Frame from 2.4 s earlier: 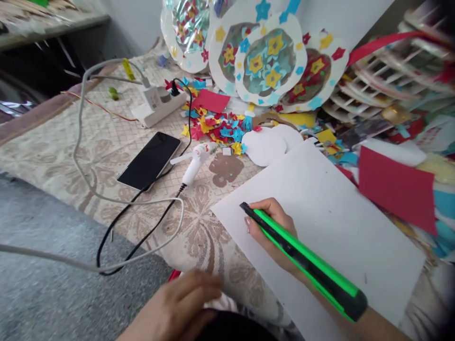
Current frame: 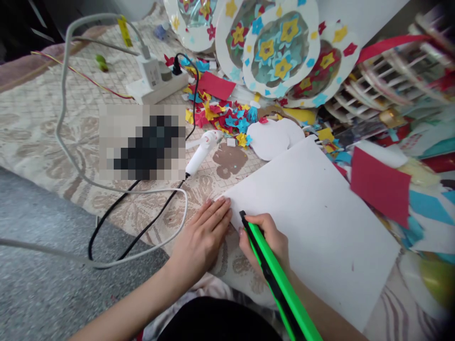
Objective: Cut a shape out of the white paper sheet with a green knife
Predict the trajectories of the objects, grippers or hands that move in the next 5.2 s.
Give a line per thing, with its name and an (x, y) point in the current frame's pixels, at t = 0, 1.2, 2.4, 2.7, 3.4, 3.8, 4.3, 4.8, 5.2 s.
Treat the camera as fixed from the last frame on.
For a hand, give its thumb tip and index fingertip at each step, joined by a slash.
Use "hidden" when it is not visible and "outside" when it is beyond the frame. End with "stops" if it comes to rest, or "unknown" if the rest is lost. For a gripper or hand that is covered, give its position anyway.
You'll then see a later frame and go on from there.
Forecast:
green utility knife: (277, 277) (304, 298) (307, 307) (310, 312) (338, 299) (345, 281) (341, 264) (334, 284) (344, 287)
left hand: (223, 229)/(234, 213) (223, 235)/(234, 223) (233, 244)/(236, 242) (232, 245)/(235, 242) (232, 245)/(236, 243) (233, 245)/(244, 228) (275, 311)/(290, 299) (280, 311)/(289, 296) (277, 310)/(289, 295)
right hand: (243, 230)/(246, 222) (258, 253)/(260, 242) (257, 257)/(254, 250) (259, 261)/(256, 255) (279, 270)/(276, 251) (290, 262)/(284, 247) (292, 252)/(283, 240) (282, 262)/(273, 257) (289, 270)/(282, 265)

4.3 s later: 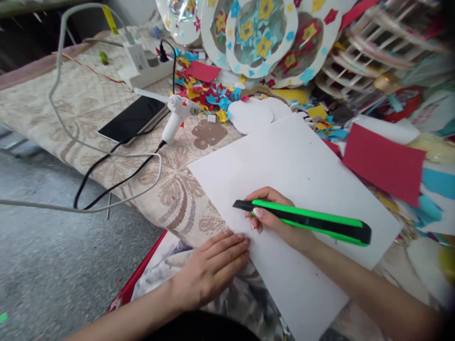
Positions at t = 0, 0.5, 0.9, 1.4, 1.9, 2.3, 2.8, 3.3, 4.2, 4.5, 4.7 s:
green utility knife: (301, 219) (288, 235) (300, 239) (320, 249) (329, 245) (329, 243) (323, 246) (312, 243) (333, 244) (335, 222) (352, 218)
left hand: (235, 270)/(251, 259) (238, 268)/(251, 256) (236, 267)/(252, 256) (237, 269)/(250, 255) (236, 269)/(250, 256) (235, 265)/(249, 254) (209, 221)/(222, 209) (210, 217)/(223, 206) stops
right hand: (253, 209)/(249, 202) (242, 219)/(233, 212) (250, 228)/(241, 221) (266, 236)/(257, 233) (275, 238)/(266, 236) (274, 240)/(264, 237) (271, 235)/(260, 232) (261, 234)/(248, 231) (275, 235)/(263, 234) (284, 224)/(274, 214) (292, 217)/(287, 205)

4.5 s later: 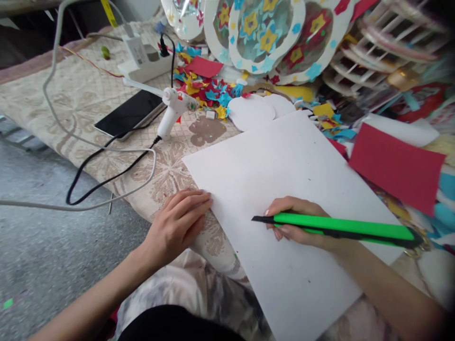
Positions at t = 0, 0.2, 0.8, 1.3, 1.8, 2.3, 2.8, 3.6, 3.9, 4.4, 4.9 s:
green utility knife: (336, 228) (355, 226) (325, 246) (313, 244) (324, 245) (324, 246) (325, 246) (326, 226) (326, 225) (322, 210) (333, 213)
left hand: (202, 217)/(215, 205) (202, 215)/(215, 203) (216, 199)/(223, 181) stops
right hand: (279, 228)/(269, 217) (289, 221)/(284, 208) (260, 240)/(251, 232) (255, 236)/(243, 231) (263, 240)/(251, 233) (264, 241)/(253, 233) (265, 239)/(253, 232) (272, 235)/(260, 231) (276, 238)/(261, 231) (281, 232)/(266, 226) (291, 231)/(275, 224)

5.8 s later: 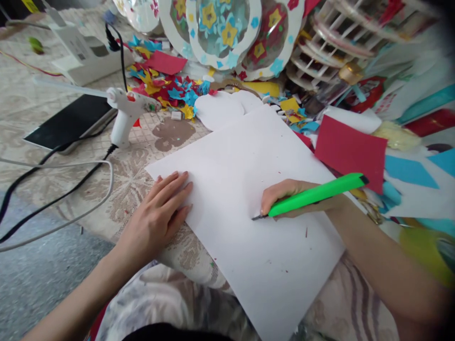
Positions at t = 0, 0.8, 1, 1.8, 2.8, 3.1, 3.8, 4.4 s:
green utility knife: (311, 197) (312, 185) (315, 180) (319, 156) (345, 221) (350, 214) (305, 182) (303, 186)
large white paper sheet: (260, 209) (260, 209) (260, 209) (260, 209) (260, 209) (262, 205) (254, 200) (254, 200)
left hand: (187, 207)/(196, 188) (186, 208)/(198, 185) (186, 208)/(199, 184) (186, 209)/(197, 184) (218, 205)/(224, 173) (224, 215)/(224, 177) (234, 209)/(243, 180) (234, 210)/(242, 183)
right hand: (281, 219)/(265, 215) (290, 209)/(271, 209) (293, 205)/(274, 204) (301, 185)/(284, 185) (309, 206)/(301, 199) (317, 200)/(306, 194) (277, 166)/(275, 156) (273, 174)/(270, 161)

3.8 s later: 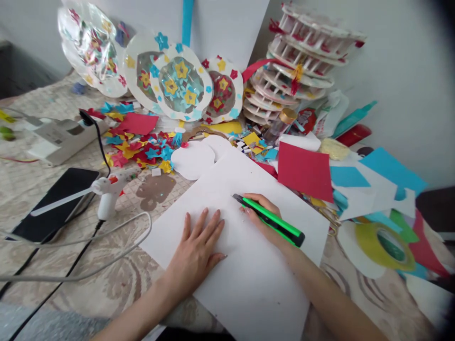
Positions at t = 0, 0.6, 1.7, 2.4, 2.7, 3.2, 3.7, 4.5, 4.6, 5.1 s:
green utility knife: (270, 219) (269, 223) (271, 242) (272, 251) (274, 256) (275, 265) (276, 271) (288, 277) stops
right hand: (247, 208)/(245, 198) (246, 215)/(243, 202) (249, 224)/(245, 212) (252, 231)/(248, 219) (252, 233)/(249, 220) (253, 239)/(250, 226) (254, 245)/(252, 232) (262, 251)/(258, 237) stops

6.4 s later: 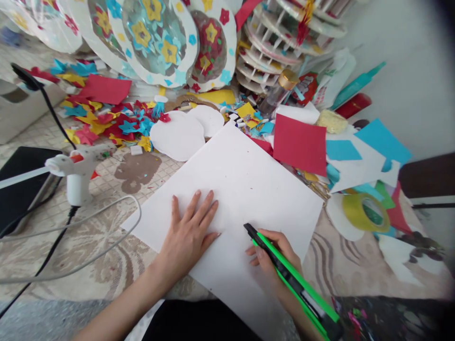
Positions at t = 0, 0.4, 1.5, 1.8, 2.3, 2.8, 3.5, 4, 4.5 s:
green utility knife: (291, 278) (325, 278) (364, 264) (328, 186) (296, 213) (293, 207) (299, 221) (301, 235) (298, 244)
large white paper sheet: (227, 223) (227, 223) (242, 211) (237, 198) stops
left hand: (220, 231)/(219, 204) (218, 231)/(219, 202) (171, 233)/(166, 215) (192, 264)/(195, 239) (217, 237)/(227, 219) (233, 242)/(238, 213) (235, 242)/(240, 212) (232, 238)/(237, 212) (232, 238)/(237, 212)
right hand: (258, 247)/(259, 234) (290, 242)/(290, 228) (335, 231)/(335, 217) (307, 173)/(303, 165) (269, 202)/(264, 192) (268, 201)/(260, 192) (272, 209)/(266, 199) (272, 215)/(267, 205) (272, 221)/(268, 210)

